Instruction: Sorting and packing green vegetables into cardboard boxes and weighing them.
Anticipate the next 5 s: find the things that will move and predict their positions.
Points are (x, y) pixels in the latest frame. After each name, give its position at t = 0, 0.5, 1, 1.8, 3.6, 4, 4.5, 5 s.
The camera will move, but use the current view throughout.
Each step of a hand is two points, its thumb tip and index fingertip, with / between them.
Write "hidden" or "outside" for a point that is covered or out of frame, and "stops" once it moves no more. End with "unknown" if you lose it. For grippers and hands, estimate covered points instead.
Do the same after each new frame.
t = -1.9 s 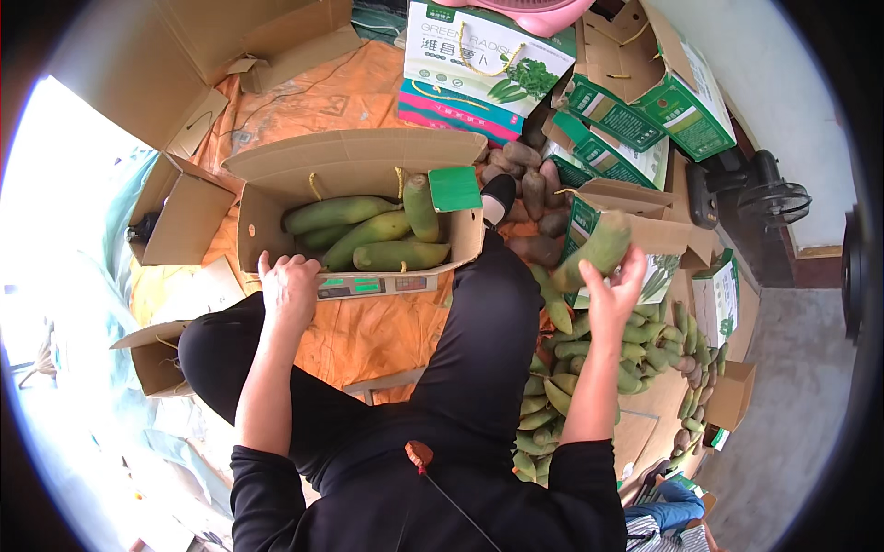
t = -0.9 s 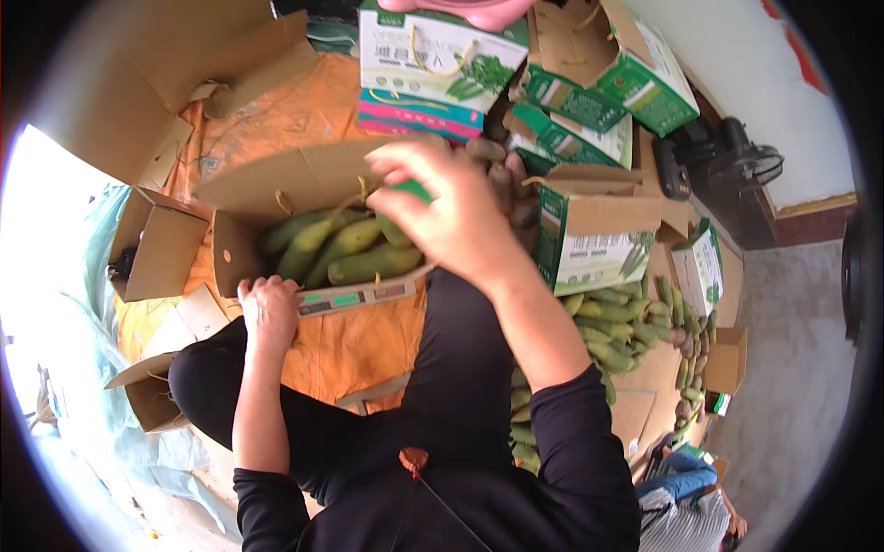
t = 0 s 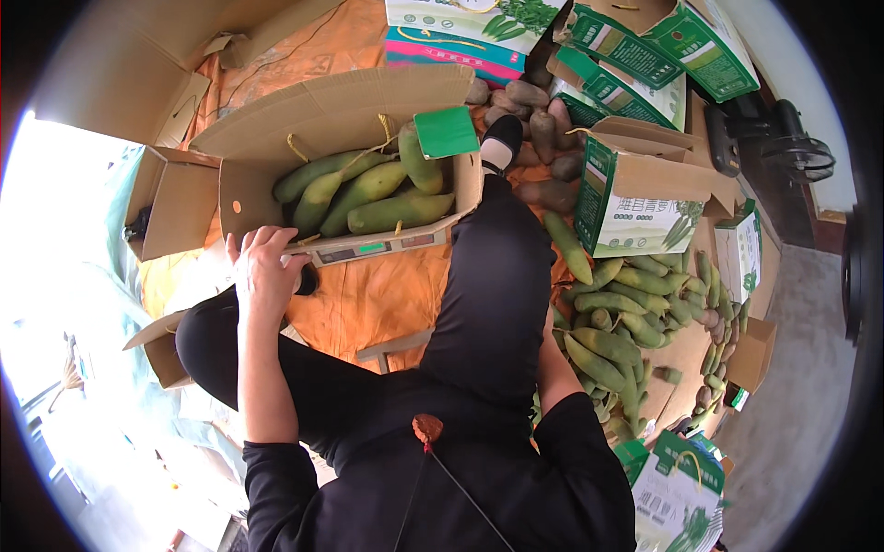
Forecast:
cardboard box with green tab: (348, 171) (348, 171) (348, 171) (339, 173) (355, 169) (359, 164) (359, 162) (261, 165)
open carton of green radishes: (159, 351) (159, 351) (159, 351) (190, 345) (326, 503) hidden hidden hidden
left hand: (302, 259)/(292, 234) (304, 258)/(292, 234) (273, 268)/(262, 240) (256, 355)/(226, 343) (367, 524)/(370, 528) (195, 288)/(190, 271) (260, 189)/(261, 183) (191, 216)/(197, 212)
right hand: (527, 301)/(525, 300) (519, 297)/(531, 292) (528, 232)/(524, 227) (497, 166)/(494, 144) (481, 161)/(500, 162) (487, 166)/(499, 167) (497, 154)/(502, 154) (397, 105)/(394, 93)

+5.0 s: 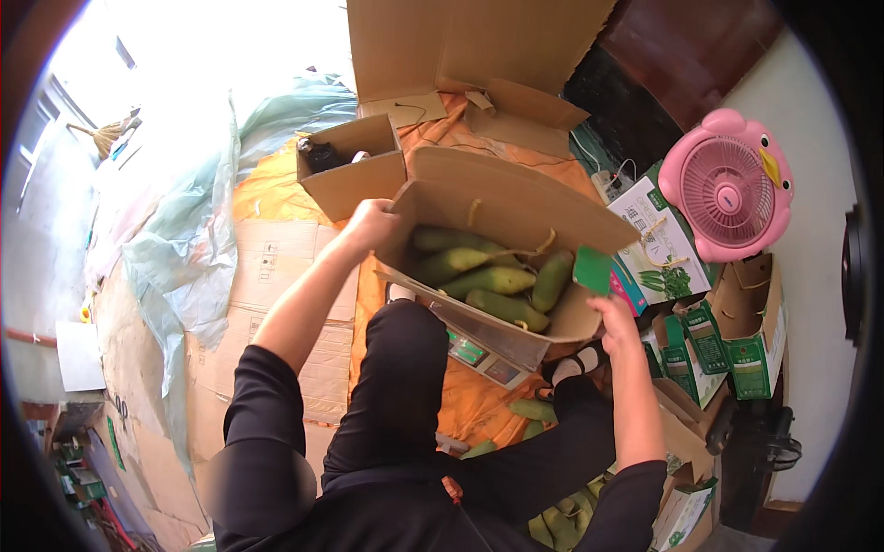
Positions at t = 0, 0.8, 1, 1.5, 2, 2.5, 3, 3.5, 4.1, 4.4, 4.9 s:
cardboard box with green tab: (495, 255) (269, 389) (276, 392) (250, 467) (272, 456) hidden hidden hidden hidden hidden hidden
green and white carton with yellow handle: (684, 439) (684, 439) (684, 439) (684, 439) (684, 439) (664, 433) (673, 431) (715, 350) (609, 277) (568, 270) (547, 298)
left hand: (400, 218)/(404, 221) (238, 448)/(239, 443) (251, 456)/(252, 449) (247, 483)/(248, 486) (261, 436)/(262, 439) (294, 442)/(295, 446) (305, 345)/(309, 348) (428, 327)/(440, 326) (512, 249)/(497, 225) (480, 256)/(466, 225) (489, 339)/(515, 307)
right hand: (590, 299)/(588, 286) (330, 308)/(330, 304) (390, 265)/(384, 255) (527, 324)/(527, 317) (612, 320)/(617, 313) (631, 410)/(650, 403) (655, 415)/(661, 419) (706, 334)/(704, 351) (511, 282)/(521, 271) (564, 316)/(558, 313) (538, 349)/(531, 345)

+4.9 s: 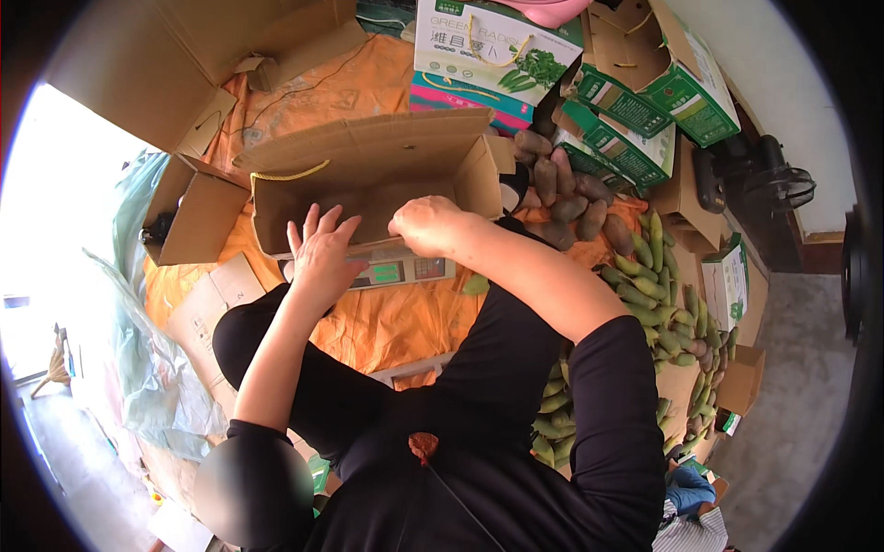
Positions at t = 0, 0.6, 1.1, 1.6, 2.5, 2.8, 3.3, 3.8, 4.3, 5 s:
green radish: hidden hidden hidden hidden (350, 207) (363, 221) (382, 241) stops
left hand: (356, 264)/(356, 217) (341, 258)/(342, 253) (336, 259)/(339, 251) (338, 263)/(341, 259) (350, 260)/(356, 260) (350, 262)/(349, 259) (343, 259)/(347, 252) (344, 261)/(344, 253) (348, 262)/(356, 257) (355, 264)/(357, 261)
right hand: (416, 236)/(409, 236) (549, 253)/(548, 247) (512, 347)/(532, 328) (516, 349)/(529, 338) (394, 215)/(390, 197) (347, 237)/(347, 226) (539, 173)/(536, 153) (568, 364)/(568, 361) (566, 383)/(569, 372) (556, 372)/(560, 358)

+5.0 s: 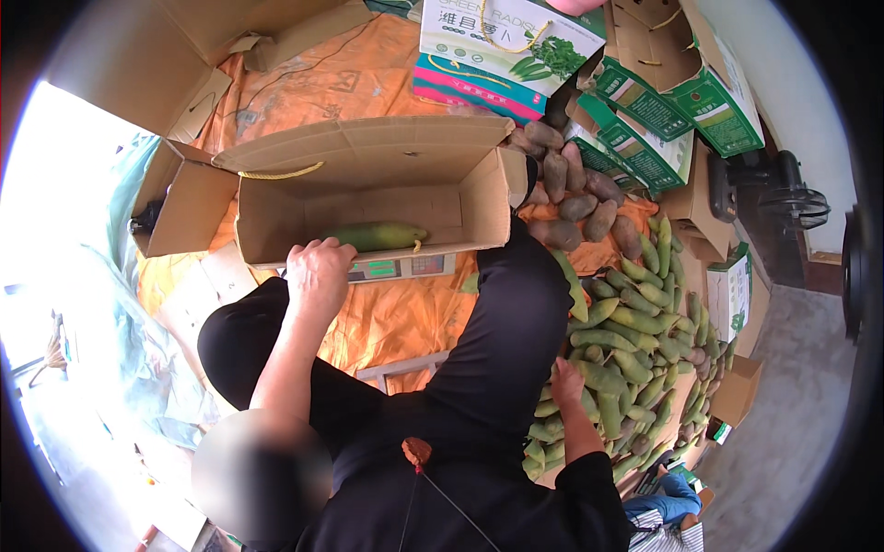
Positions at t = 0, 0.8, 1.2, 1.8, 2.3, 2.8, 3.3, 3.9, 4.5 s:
green radish: hidden (370, 163) (385, 186) (401, 209) stops
green radish: hidden hidden hidden hidden hidden (571, 313) (485, 167) (352, 210) (352, 210)
right hand: (553, 375)/(558, 361) (372, 173)/(352, 131) (340, 228)/(335, 202) (558, 314)/(561, 309) (563, 364)/(565, 355) (572, 312)/(585, 291) (490, 184)/(523, 143) (462, 172)/(458, 149) (507, 322)/(512, 316)

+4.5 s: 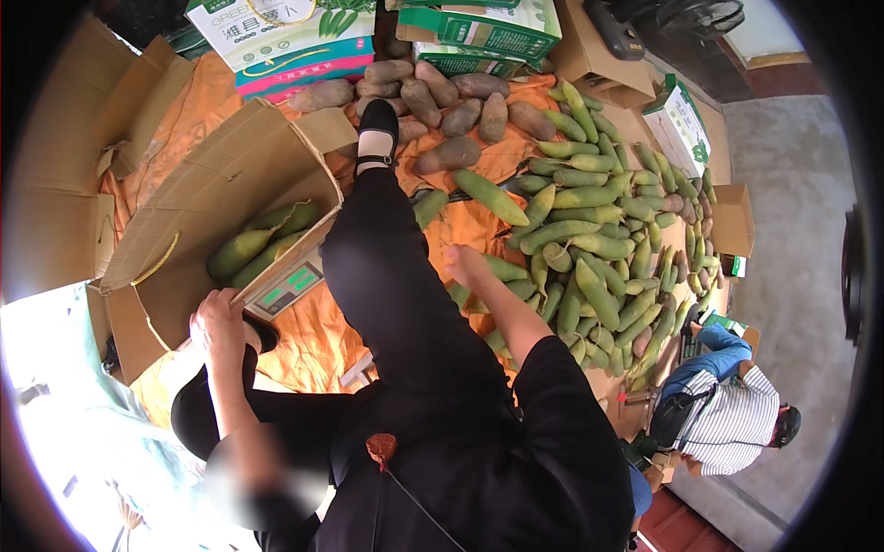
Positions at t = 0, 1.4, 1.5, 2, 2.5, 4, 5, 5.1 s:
green radish: hidden (478, 167) (480, 140) (227, 199) (264, 206) stops
right hand: (447, 265)/(450, 256) (464, 184)/(473, 158) (460, 162)/(473, 126) (243, 224)/(220, 173) (406, 163)/(412, 141) (477, 234)/(483, 220) (252, 248)/(240, 215) (237, 216)/(234, 185)

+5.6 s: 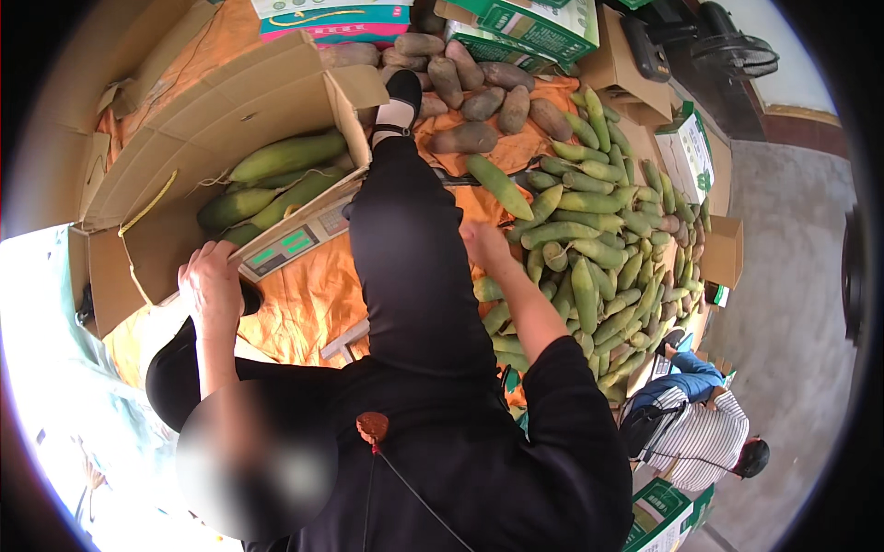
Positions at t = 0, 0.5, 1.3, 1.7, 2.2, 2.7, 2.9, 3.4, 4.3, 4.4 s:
green radish: hidden hidden hidden (468, 91) (294, 165) stops
green radish: hidden hidden hidden hidden hidden hidden hidden hidden (504, 148) (488, 105)
right hand: (463, 238)/(468, 230) (482, 290)/(479, 280) (469, 224)/(477, 202) (422, 128)/(447, 48) (301, 127)/(291, 91) (486, 243)/(488, 238) (483, 265)/(490, 247) (479, 273)/(474, 263) (500, 165)/(523, 111) (479, 123)/(516, 40)

